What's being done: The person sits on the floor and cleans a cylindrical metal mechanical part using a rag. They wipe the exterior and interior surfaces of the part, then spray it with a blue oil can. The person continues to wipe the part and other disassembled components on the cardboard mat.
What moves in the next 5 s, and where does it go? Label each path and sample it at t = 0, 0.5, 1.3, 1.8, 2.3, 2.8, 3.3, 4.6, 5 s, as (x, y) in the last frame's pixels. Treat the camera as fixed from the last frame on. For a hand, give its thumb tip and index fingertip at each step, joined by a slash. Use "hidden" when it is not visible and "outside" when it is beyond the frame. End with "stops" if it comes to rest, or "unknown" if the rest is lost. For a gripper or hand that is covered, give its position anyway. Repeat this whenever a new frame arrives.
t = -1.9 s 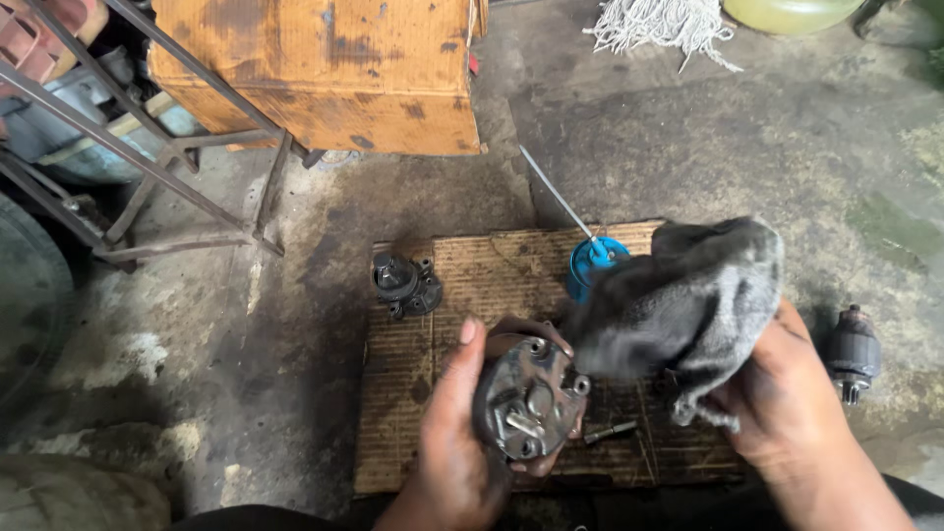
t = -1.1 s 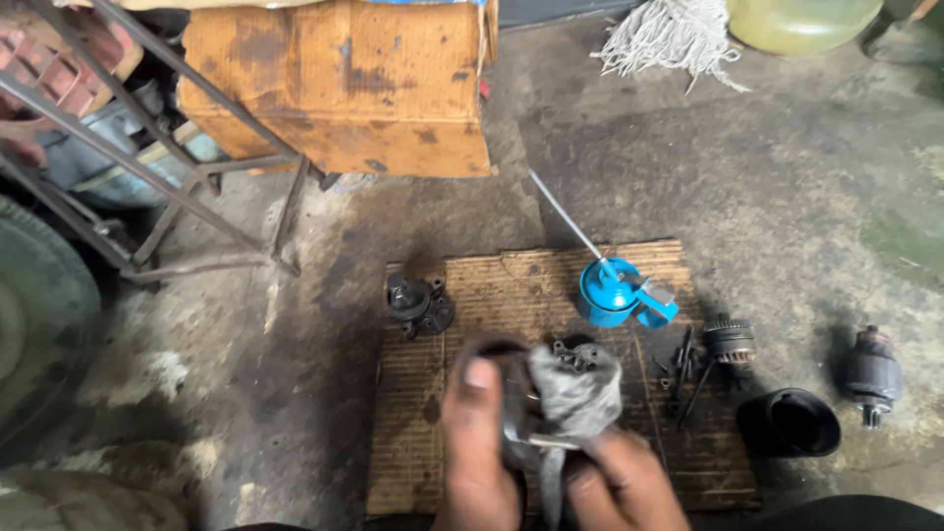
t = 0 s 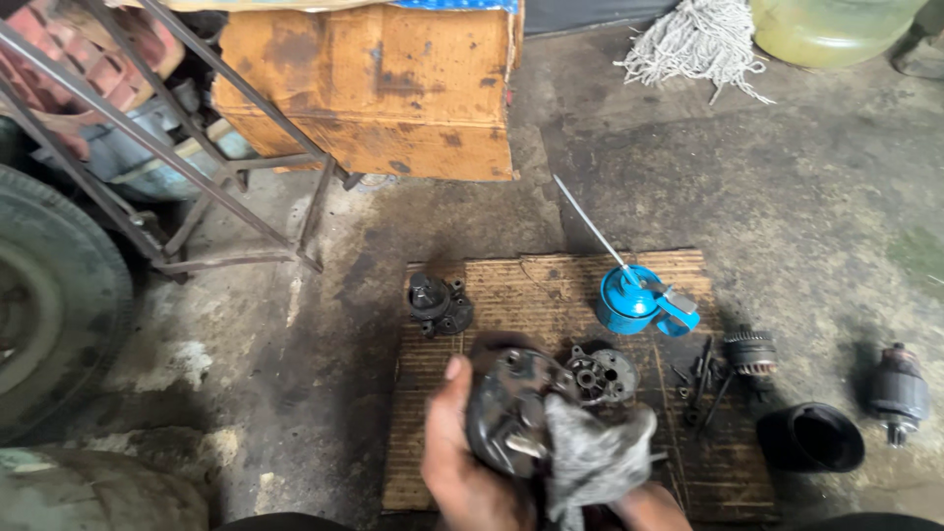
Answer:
round metal motor end cap: (510, 410) (512, 406) (518, 418) (507, 408) (537, 412) (519, 410) (525, 401) (532, 423) (540, 413)
dirty grey rag: (597, 454) (586, 426) (643, 416) (646, 407) (602, 402) (573, 406) (558, 449) (599, 443) (601, 353)
left hand: (449, 381)/(510, 362) (452, 361)/(518, 351) (442, 356)/(528, 364) (443, 337)/(556, 371) (495, 345)/(549, 356) (504, 333)/(557, 374) (514, 345)/(567, 372) (500, 351)/(559, 379) (496, 340)/(557, 389)
right hand: (591, 500)/(579, 463) (606, 499)/(592, 458) (660, 471)/(644, 394) (638, 437)/(652, 355) (593, 435)/(587, 358) (578, 457)/(563, 399) (576, 439)/(599, 356) (627, 480)/(592, 370) (604, 411)/(591, 359)

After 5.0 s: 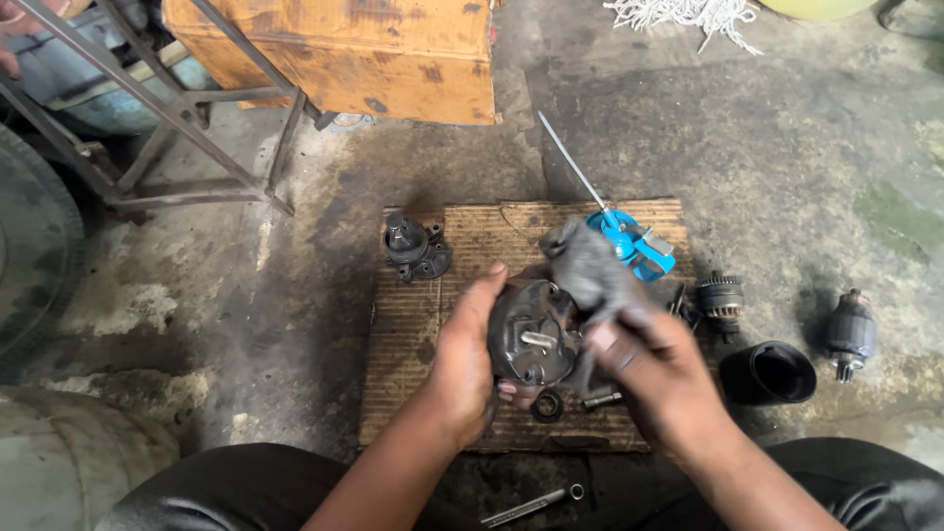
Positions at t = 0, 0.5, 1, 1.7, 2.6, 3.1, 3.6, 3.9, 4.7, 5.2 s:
round metal motor end cap: (533, 335) (505, 318) (500, 313) (538, 316) (582, 314) (604, 346) (601, 334) (617, 348) (609, 344) (589, 336)
dirty grey rag: (593, 280) (717, 270) (647, 316) (713, 386) (664, 339) (635, 343) (631, 339) (648, 342) (654, 321) (627, 320)
left hand: (491, 265)/(549, 313) (460, 254)/(526, 303) (457, 249)/(523, 298) (450, 247)/(567, 302) (516, 250)/(617, 291) (586, 274)/(641, 299) (585, 277)/(628, 289) (612, 281)/(658, 312) (591, 282)/(633, 294) (553, 298)/(588, 292)
right hand: (593, 334)/(583, 288) (670, 303)/(702, 278) (733, 254)/(687, 264) (808, 305)/(777, 293) (694, 334)/(682, 298) (650, 360)/(652, 299) (646, 362)/(648, 311) (657, 362)/(647, 312) (668, 351)/(668, 318) (631, 365)/(627, 323)

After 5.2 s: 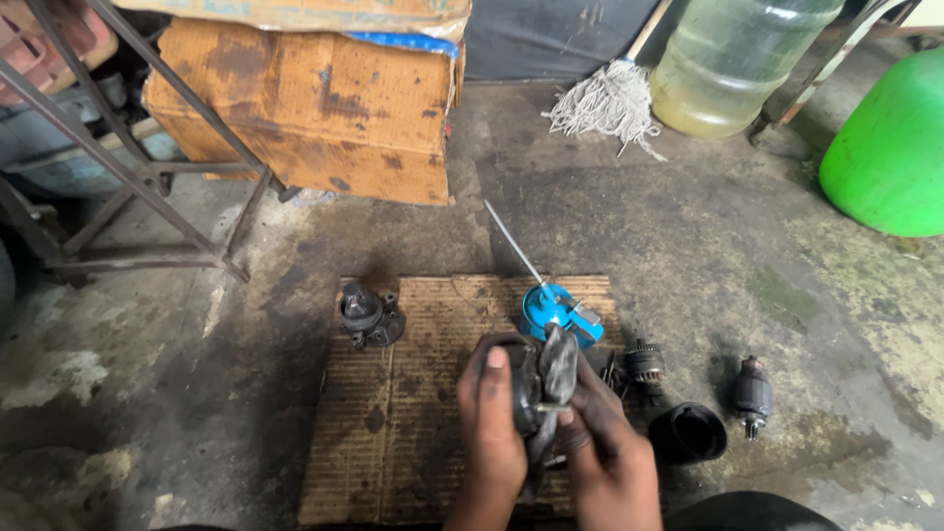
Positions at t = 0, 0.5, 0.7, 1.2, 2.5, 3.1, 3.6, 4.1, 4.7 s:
round metal motor end cap: (525, 389) (503, 380) (532, 393) (513, 385) (517, 376) (525, 383) (528, 386) (528, 384) (500, 375)
dirty grey rag: (558, 376) (537, 382) (554, 366) (548, 388) (623, 403) (566, 400) (568, 386) (561, 382) (548, 405)
left hand: (495, 355)/(524, 350) (458, 359)/(492, 347) (496, 353)/(522, 351) (475, 362)/(509, 347) (470, 337)/(527, 349) (494, 351)/(520, 342) (510, 350)/(525, 350) (508, 343)/(519, 342) (469, 335)/(493, 327)
right hand: (562, 417)/(558, 379) (569, 410)/(535, 380) (588, 397)/(546, 364) (564, 424)/(551, 377) (660, 392)/(637, 383) (582, 411)/(571, 397) (588, 404)/(568, 386) (583, 393)/(562, 382) (566, 426)/(551, 413)

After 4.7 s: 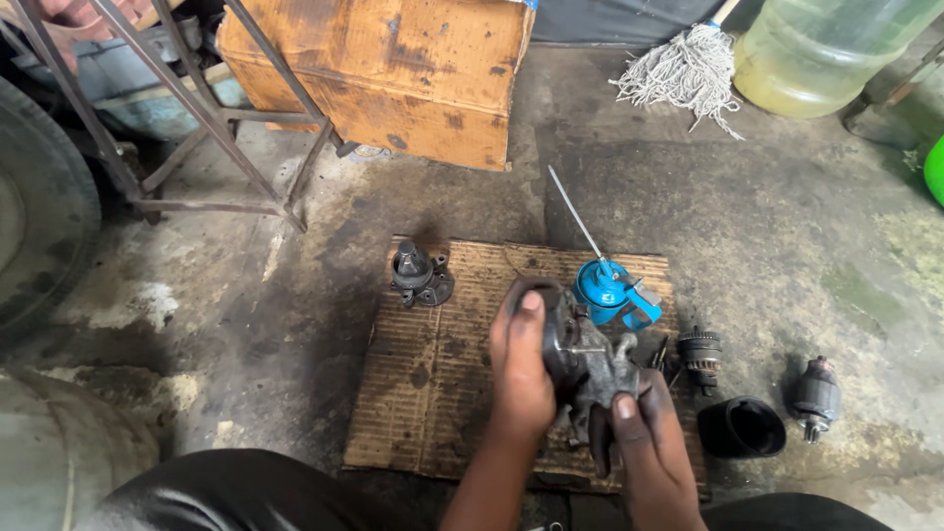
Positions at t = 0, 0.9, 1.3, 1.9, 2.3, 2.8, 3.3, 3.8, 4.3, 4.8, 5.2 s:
round metal motor end cap: (558, 338) (560, 353) (561, 341) (595, 366) (615, 384) (643, 391) (639, 380) (667, 391) (594, 352) (600, 350) (592, 340)
dirty grey rag: (602, 375) (602, 368) (641, 365) (638, 383) (638, 365) (663, 366) (659, 344) (681, 343) (685, 353) (638, 365) (652, 360)
left hand: (529, 295)/(554, 290) (543, 309)/(562, 309) (523, 290)/(575, 308) (576, 310)/(617, 335) (617, 337)/(646, 344) (641, 352)/(667, 351) (629, 332)/(662, 340) (661, 359)/(678, 361) (564, 303)/(610, 312) (597, 317)/(602, 317) (622, 328)/(600, 294)
right hand: (619, 397)/(603, 383) (625, 411)/(631, 389) (742, 374)/(724, 367) (651, 366)/(645, 334) (642, 385)/(638, 328) (686, 366)/(662, 334) (667, 390)/(650, 332) (711, 365)/(680, 343) (722, 368)/(699, 333) (668, 379)/(653, 343) (693, 366)/(664, 348)

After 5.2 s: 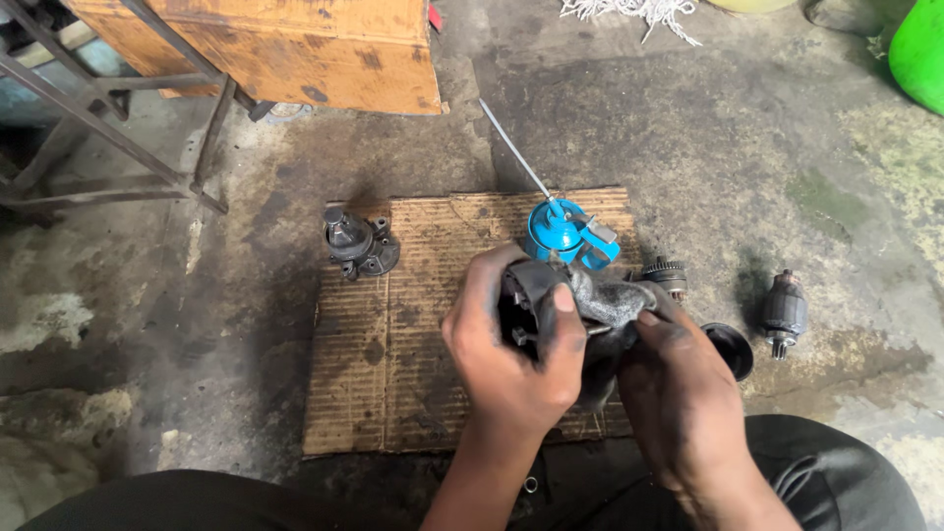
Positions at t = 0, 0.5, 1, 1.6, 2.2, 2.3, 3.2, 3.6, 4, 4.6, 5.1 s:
round metal motor end cap: (528, 310) (546, 314) (606, 327) hidden hidden hidden (632, 373) (618, 339) (607, 311) (734, 279) (746, 273)
dirty grey rag: (606, 317) (615, 309) (738, 279) (602, 370) (609, 377) (602, 358) (662, 348) (610, 344) (643, 321) (658, 341) (658, 337)
left hand: (562, 291)/(533, 253) (582, 297)/(547, 255) (684, 409)/(594, 253) (592, 374)/(587, 270) (604, 357)/(606, 315) (649, 382)/(629, 319) (609, 352)/(607, 297) (566, 298)/(614, 309) (535, 257)/(582, 332) (622, 304)/(635, 312) (630, 324)/(607, 326)
right hand: (651, 319)/(618, 302) (642, 327)/(602, 297) (820, 299)/(762, 242) (608, 405)/(600, 344) (614, 407)/(592, 320) (624, 384)/(607, 322) (673, 311)/(613, 284) (636, 372)/(603, 306) (667, 294)/(625, 276) (791, 275)/(726, 247) (824, 260)/(743, 242)

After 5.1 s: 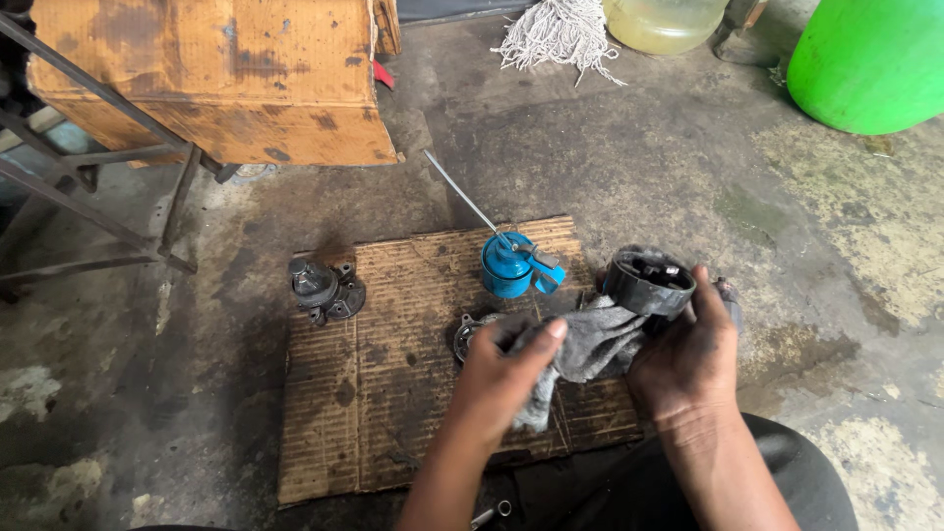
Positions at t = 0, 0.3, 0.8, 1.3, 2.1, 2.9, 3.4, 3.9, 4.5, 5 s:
round metal motor end cap: (647, 283) (629, 287) (570, 320) (577, 317) (561, 319) (593, 307) (587, 306) (540, 300) (507, 299) (524, 298)
dirty grey rag: (583, 347) (539, 326) (506, 280) (532, 284) (526, 321) (565, 338) (560, 333) (539, 343) (517, 334) (525, 337)
left hand: (556, 337)/(543, 342) (476, 306)/(516, 299) (497, 289)/(527, 291) (588, 369)/(543, 269) (566, 354)/(537, 298) (561, 348)/(548, 294) (569, 339)/(558, 298) (550, 345)/(530, 289) (523, 341)/(484, 280) (532, 337)/(519, 296)
right hand: (703, 267)/(643, 257) (685, 265)/(647, 252) (632, 287)/(595, 277) (628, 288)/(574, 282) (602, 294)/(549, 308) (637, 285)/(589, 296) (632, 294)/(585, 296) (579, 330)/(571, 300) (554, 323)/(545, 314) (575, 307)/(554, 266)

